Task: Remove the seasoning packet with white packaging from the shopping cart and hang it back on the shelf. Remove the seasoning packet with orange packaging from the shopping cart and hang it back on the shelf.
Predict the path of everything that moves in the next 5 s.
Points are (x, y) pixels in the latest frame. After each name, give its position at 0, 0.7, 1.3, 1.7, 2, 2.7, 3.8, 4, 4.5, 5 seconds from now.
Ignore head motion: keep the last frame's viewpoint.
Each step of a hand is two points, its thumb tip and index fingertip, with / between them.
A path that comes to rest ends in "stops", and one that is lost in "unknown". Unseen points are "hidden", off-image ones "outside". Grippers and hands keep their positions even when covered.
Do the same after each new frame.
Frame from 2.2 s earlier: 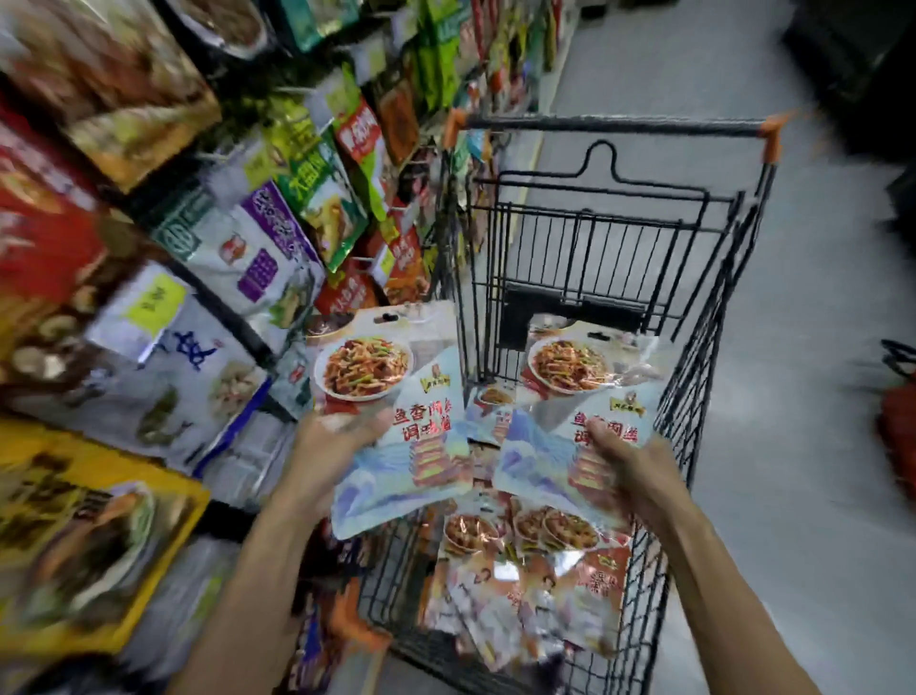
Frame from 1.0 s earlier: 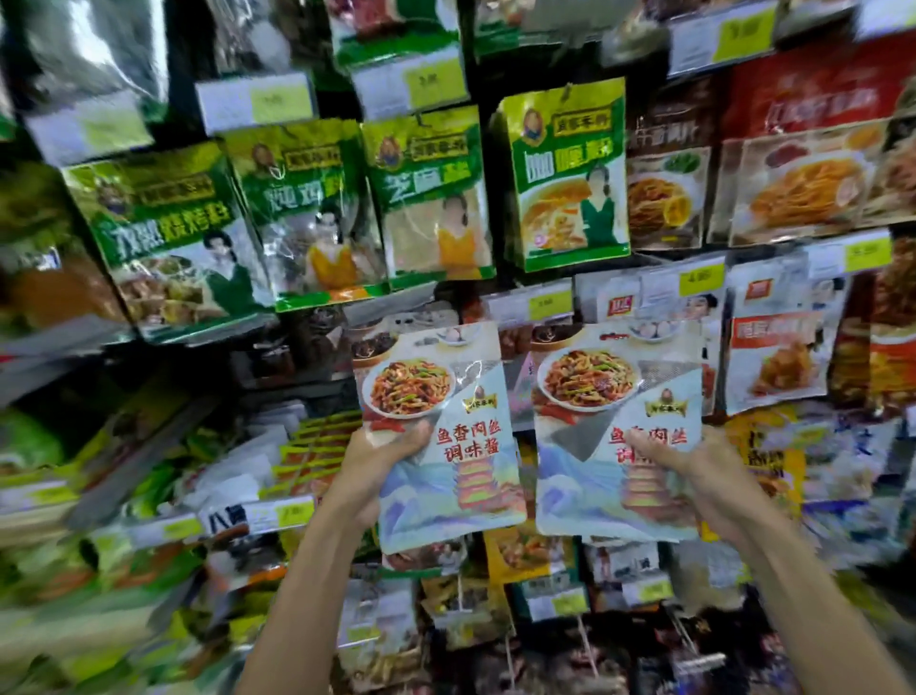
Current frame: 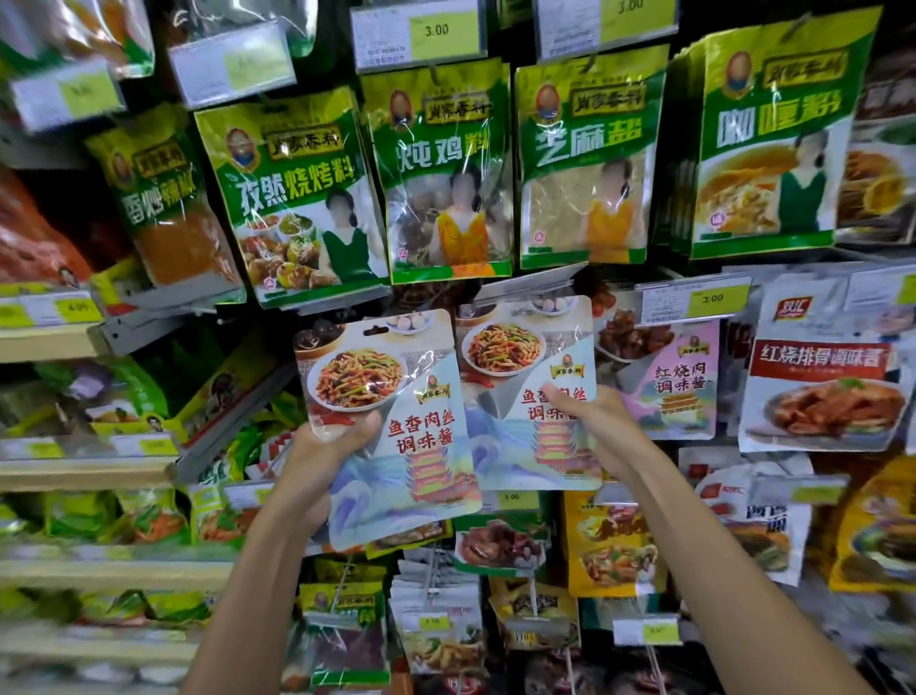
white and blue seasoning packet: (389, 427) (446, 437) (534, 401) (529, 394) (522, 380) (516, 371) hidden hidden hidden hidden
white and blue seasoning packet: (530, 394) (546, 378) hidden hidden hidden hidden hidden hidden hidden hidden
left hand: (379, 420)/(383, 404) (438, 428)/(438, 417) (530, 396)/(523, 405) (521, 388)/(518, 402) (507, 364)/(503, 395) (487, 389)/(462, 389) outside outside outside outside
right hand: (541, 389)/(537, 394) (544, 381)/(551, 391) (684, 308)/(693, 268) (665, 307)/(682, 268) (664, 307)/(683, 268) (685, 325)/(706, 285) outside outside outside outside

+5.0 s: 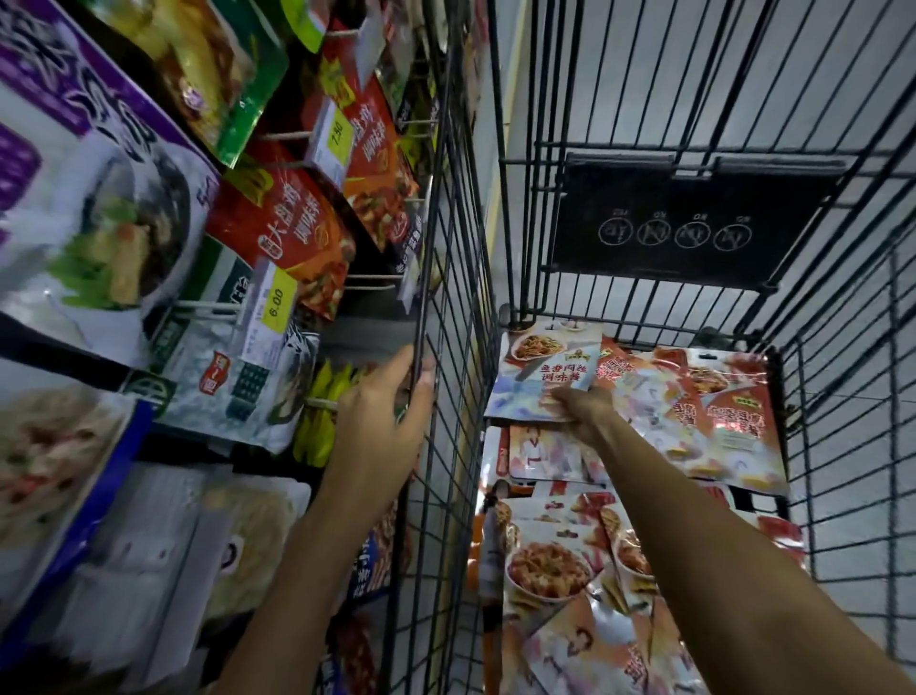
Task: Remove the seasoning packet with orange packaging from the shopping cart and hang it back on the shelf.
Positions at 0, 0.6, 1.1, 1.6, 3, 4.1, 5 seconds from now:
white and blue seasoning packet: (544, 373) (644, 503) (630, 555) (696, 565) (719, 568) hidden hidden
orange mapo tofu seasoning packet: hidden (548, 407) (548, 407) (550, 411) (538, 445) hidden hidden
left hand: (427, 371)/(438, 356) (427, 366)/(434, 349) (429, 366)/(434, 351) (533, 409)/(536, 395) (543, 454)/(515, 440) unknown
right hand: (548, 390)/(560, 386) (664, 560)/(658, 519) (655, 561)/(661, 572) (724, 583)/(719, 571) (719, 568)/(727, 560) unknown

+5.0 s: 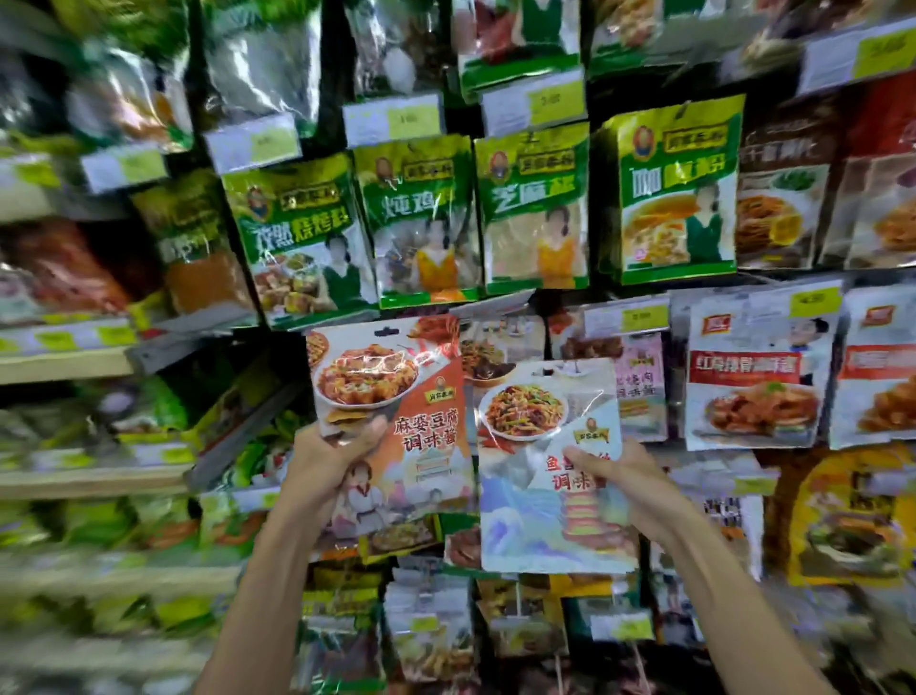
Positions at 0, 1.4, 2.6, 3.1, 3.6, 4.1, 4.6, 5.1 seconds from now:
white and blue seasoning packet: (552, 466) (499, 401) (503, 391) (468, 393) stops
orange mapo tofu seasoning packet: (391, 423) (322, 441) (351, 428) (358, 404) (367, 404) (378, 392) (384, 379) (376, 373)
left hand: (388, 427)/(384, 416) (315, 441)/(314, 430) (346, 427)/(347, 434) (353, 404)/(362, 405) (363, 402)/(370, 402) (359, 372)/(373, 394) (370, 354)/(380, 369) (355, 417)/(347, 410)
right hand: (566, 450)/(569, 447) (509, 388)/(508, 389) (526, 405)/(535, 414) (431, 241)/(426, 225) (370, 160)/(375, 111) (375, 137)/(385, 95) (374, 137)/(381, 95) (440, 289)/(446, 267)

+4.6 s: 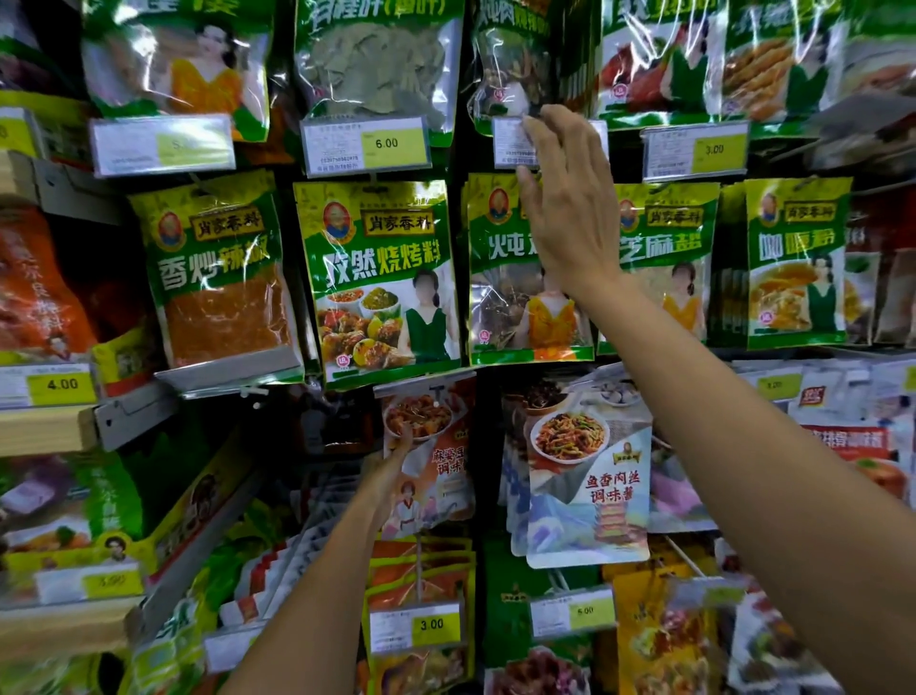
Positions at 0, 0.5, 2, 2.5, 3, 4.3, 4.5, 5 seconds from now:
left hand: (413, 424)/(408, 443) (403, 509)/(382, 499) outside outside outside outside outside outside
right hand: (528, 158)/(534, 116) (598, 342)/(594, 317) outside outside outside outside outside outside

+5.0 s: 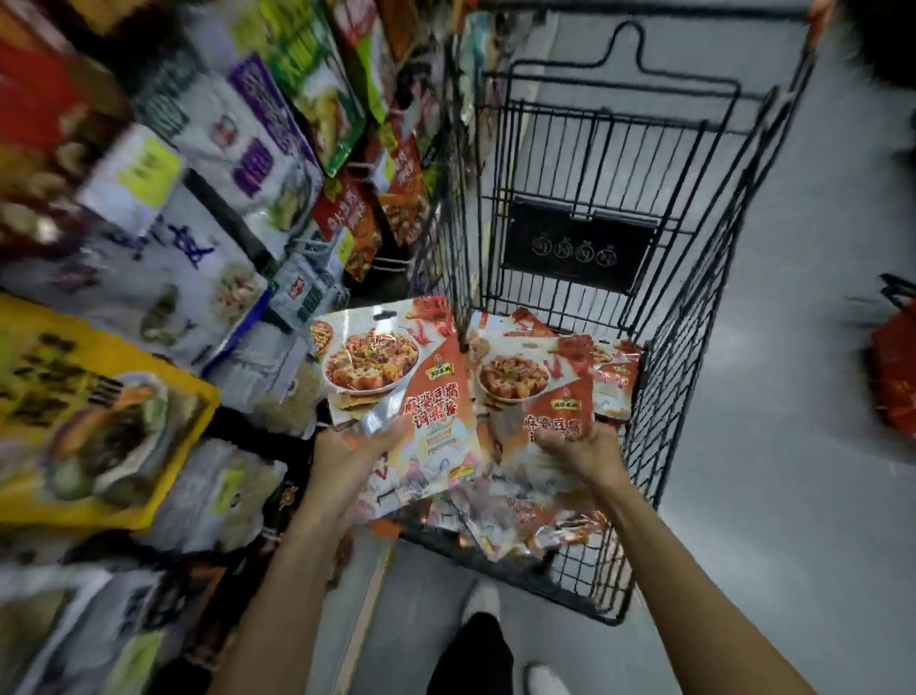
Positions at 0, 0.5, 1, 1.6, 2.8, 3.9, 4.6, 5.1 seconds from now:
orange mapo tofu seasoning packet: (535, 411) (102, 430) hidden hidden hidden hidden hidden hidden
right hand: (536, 436)/(548, 439) outside/(51, 562) unknown

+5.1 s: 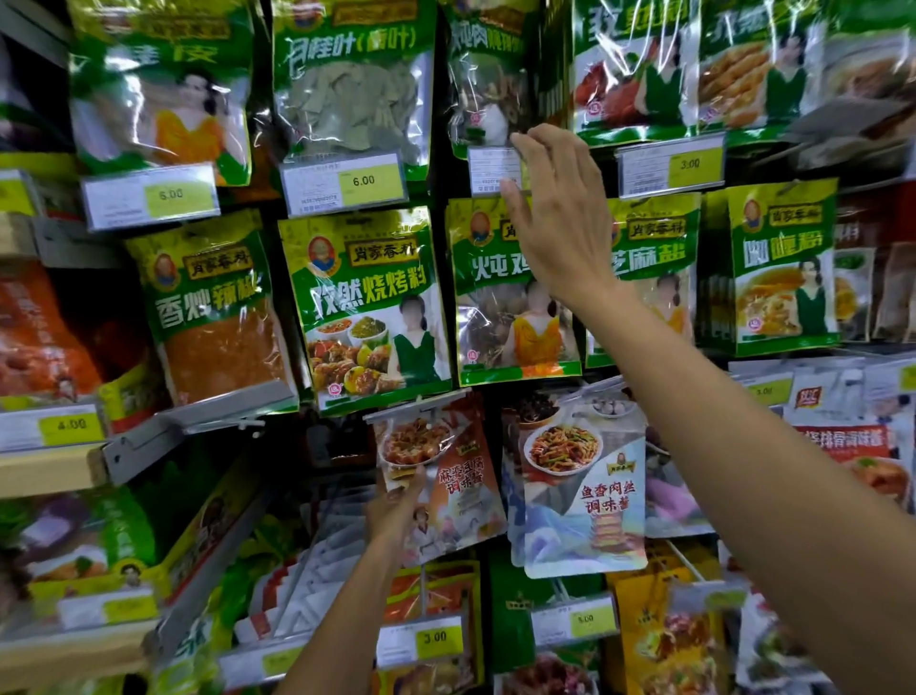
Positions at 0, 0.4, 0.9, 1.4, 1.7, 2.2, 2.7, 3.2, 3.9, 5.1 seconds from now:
left hand: (428, 467)/(421, 510) (405, 492)/(402, 533) (575, 678)/(591, 680) outside outside outside outside outside outside outside
right hand: (508, 172)/(522, 138) (529, 204)/(539, 172) outside outside outside outside outside outside outside outside

